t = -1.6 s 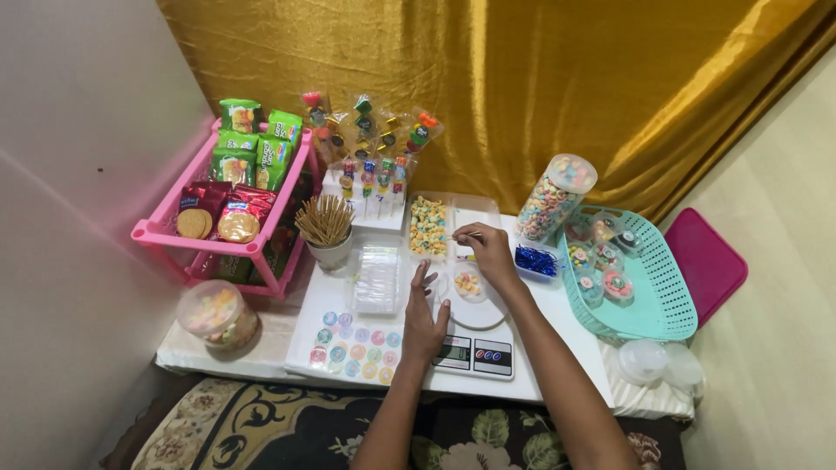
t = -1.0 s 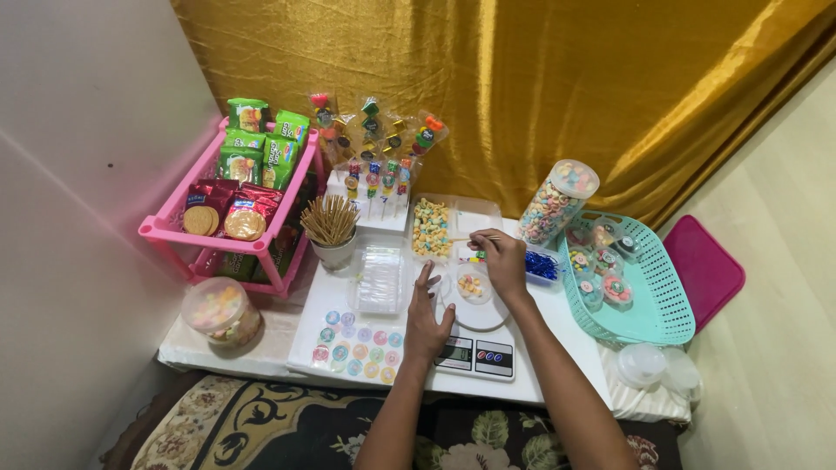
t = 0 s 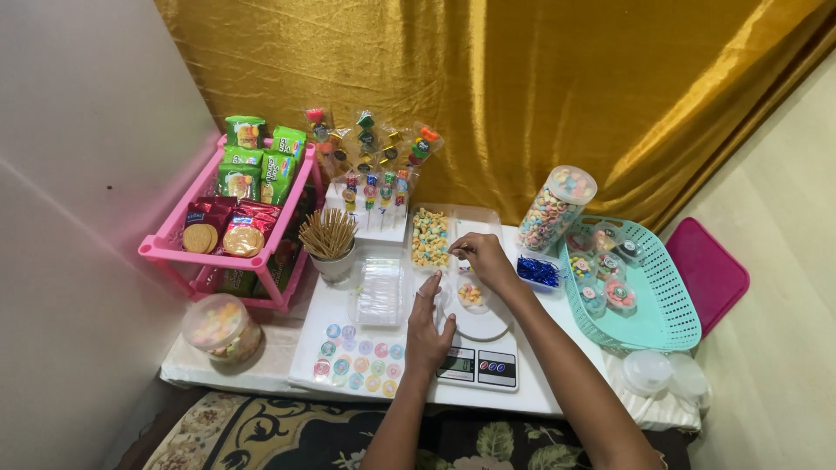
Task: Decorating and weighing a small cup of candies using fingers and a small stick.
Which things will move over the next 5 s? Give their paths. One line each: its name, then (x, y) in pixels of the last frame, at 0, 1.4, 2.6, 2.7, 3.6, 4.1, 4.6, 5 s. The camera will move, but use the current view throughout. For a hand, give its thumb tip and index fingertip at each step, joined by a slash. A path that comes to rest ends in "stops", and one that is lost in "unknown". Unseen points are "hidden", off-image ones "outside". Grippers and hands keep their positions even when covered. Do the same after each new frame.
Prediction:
thin wooden sticks used as tongs: (461, 251) (460, 252) (464, 247) (459, 249) (461, 246) (461, 245) (504, 288) (482, 262)
left hand: (451, 318)/(440, 274) (451, 318)/(445, 275) (449, 314)/(422, 270) (449, 315)/(422, 270) (449, 314)/(425, 269) (450, 314)/(426, 269) (450, 317)/(431, 272) (449, 316)/(422, 271)
right hand: (456, 250)/(451, 251) (458, 248)/(451, 253) (464, 245)/(458, 246) (458, 245)/(452, 246) (461, 243)/(452, 247) (468, 239)/(459, 245) (512, 284)/(500, 289) (486, 258)/(476, 262)

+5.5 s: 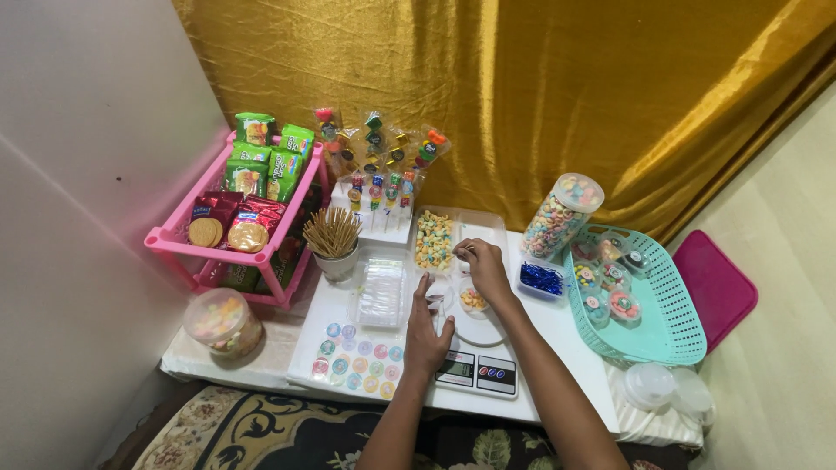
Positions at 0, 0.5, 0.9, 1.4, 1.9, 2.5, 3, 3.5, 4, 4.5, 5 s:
thin wooden sticks used as tongs: (465, 249) (468, 251) (511, 274) (476, 259) (463, 260) stops
right hand: (460, 248)/(454, 254) (473, 244)/(463, 252) (517, 266)/(503, 274) (482, 258)/(473, 259) (464, 257)/(455, 260) (466, 253)/(457, 256) (467, 251)/(458, 257) (472, 249)/(462, 256) (472, 259)/(463, 264) (468, 255)/(456, 259) (474, 250)/(468, 256)

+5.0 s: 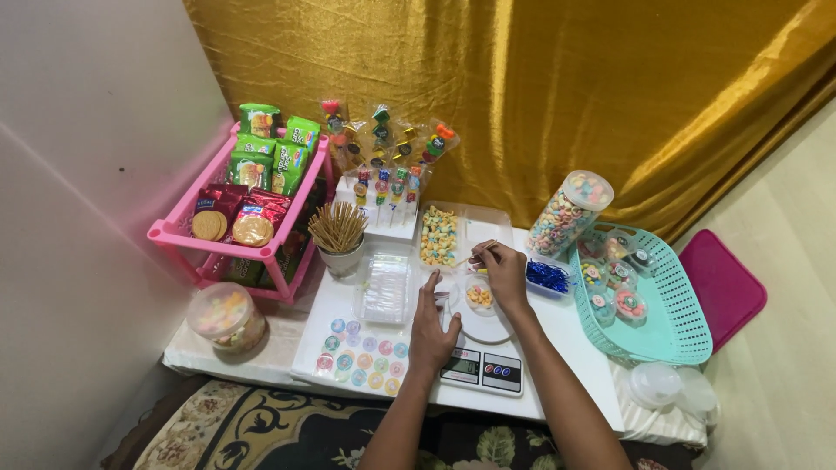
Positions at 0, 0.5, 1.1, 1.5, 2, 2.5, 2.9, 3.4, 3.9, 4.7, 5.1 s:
thin wooden sticks used as tongs: (474, 257) (475, 256) (474, 253) (516, 276) (510, 269) (466, 248) (467, 248) (518, 272) (514, 281) (460, 243) (475, 247)
right hand: (481, 249)/(474, 254) (479, 253)/(469, 254) (485, 248)/(473, 254) (531, 270)/(519, 273) (511, 263)/(504, 268) (462, 248)/(455, 249) (461, 252)/(454, 250) (515, 271)/(508, 271) (519, 277)/(510, 280) (456, 243)/(449, 246) (475, 242)/(467, 245)

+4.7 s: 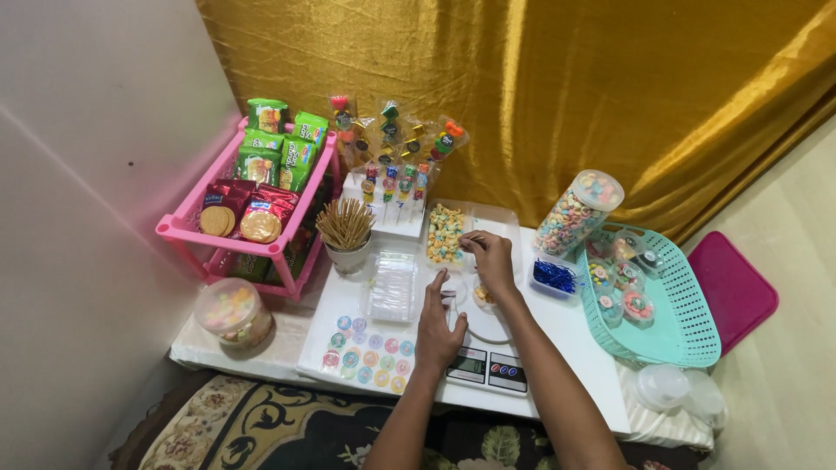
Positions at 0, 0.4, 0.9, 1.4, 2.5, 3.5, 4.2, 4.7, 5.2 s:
thin wooden sticks used as tongs: (469, 242) (484, 246) (479, 247) (488, 245) (507, 254) (468, 236) (472, 236) (483, 236) (525, 286)
right hand: (465, 241)/(458, 244) (484, 240)/(476, 243) (484, 244)/(475, 245) (494, 242)/(483, 244) (511, 254)/(503, 253) (464, 239)/(458, 237) (465, 239)/(458, 237) (478, 236)/(471, 237) (528, 286)/(519, 285)

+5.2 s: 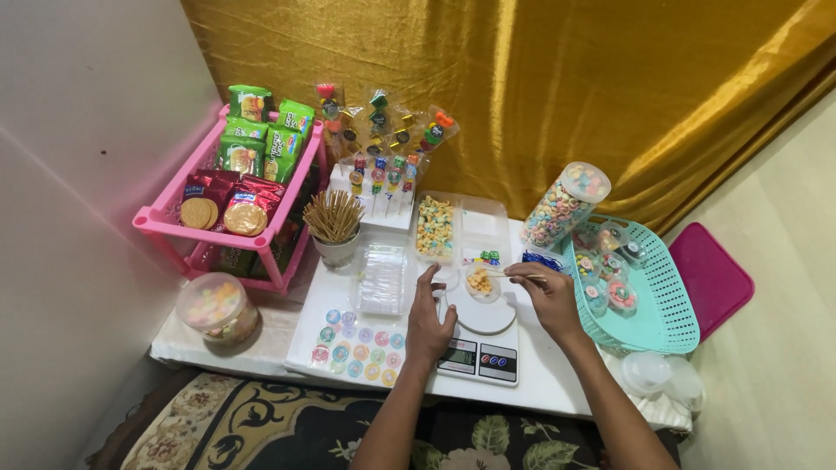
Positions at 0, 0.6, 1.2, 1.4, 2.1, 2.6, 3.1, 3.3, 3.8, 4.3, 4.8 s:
thin wooden sticks used as tongs: (512, 274) (484, 240) (455, 226) (454, 227) (517, 274) (480, 237) (465, 225) (477, 227) (518, 270) (476, 224) (460, 217)
right hand: (515, 274)/(506, 273) (487, 236)/(481, 237) (450, 228)/(444, 227) (451, 228)/(443, 228) (525, 268)/(515, 269) (483, 237)/(477, 237) (466, 227)/(457, 227) (483, 225)/(472, 226) (522, 263)/(515, 268) (478, 224)/(471, 224) (456, 219)/(449, 218)

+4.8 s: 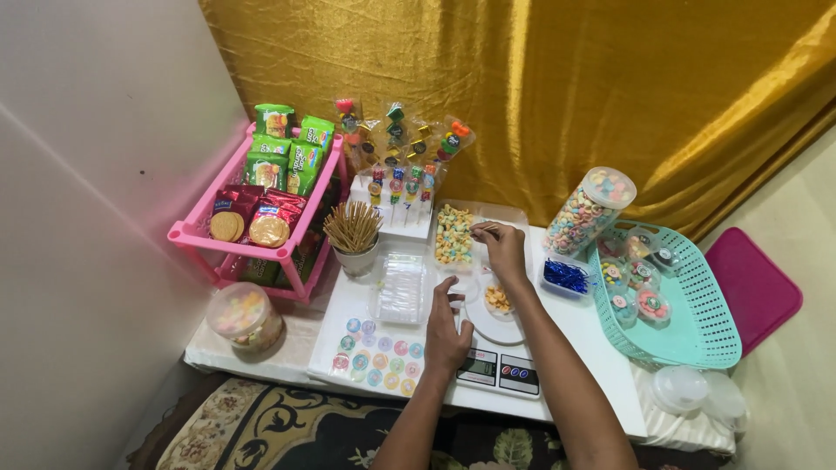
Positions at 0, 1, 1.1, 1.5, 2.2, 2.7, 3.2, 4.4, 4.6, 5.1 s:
thin wooden sticks used as tongs: (481, 230) (530, 270) (506, 256) (478, 236) (465, 243) (499, 242) (544, 292) (474, 235) (469, 234) (482, 234)
right hand: (477, 232)/(470, 231) (530, 266)/(523, 267) (509, 256)/(502, 255) (472, 237)/(466, 235) (461, 245)/(455, 244) (500, 242)/(490, 242) (548, 289)/(540, 289) (468, 236)/(463, 236) (461, 237)/(457, 236) (479, 237)/(469, 237)

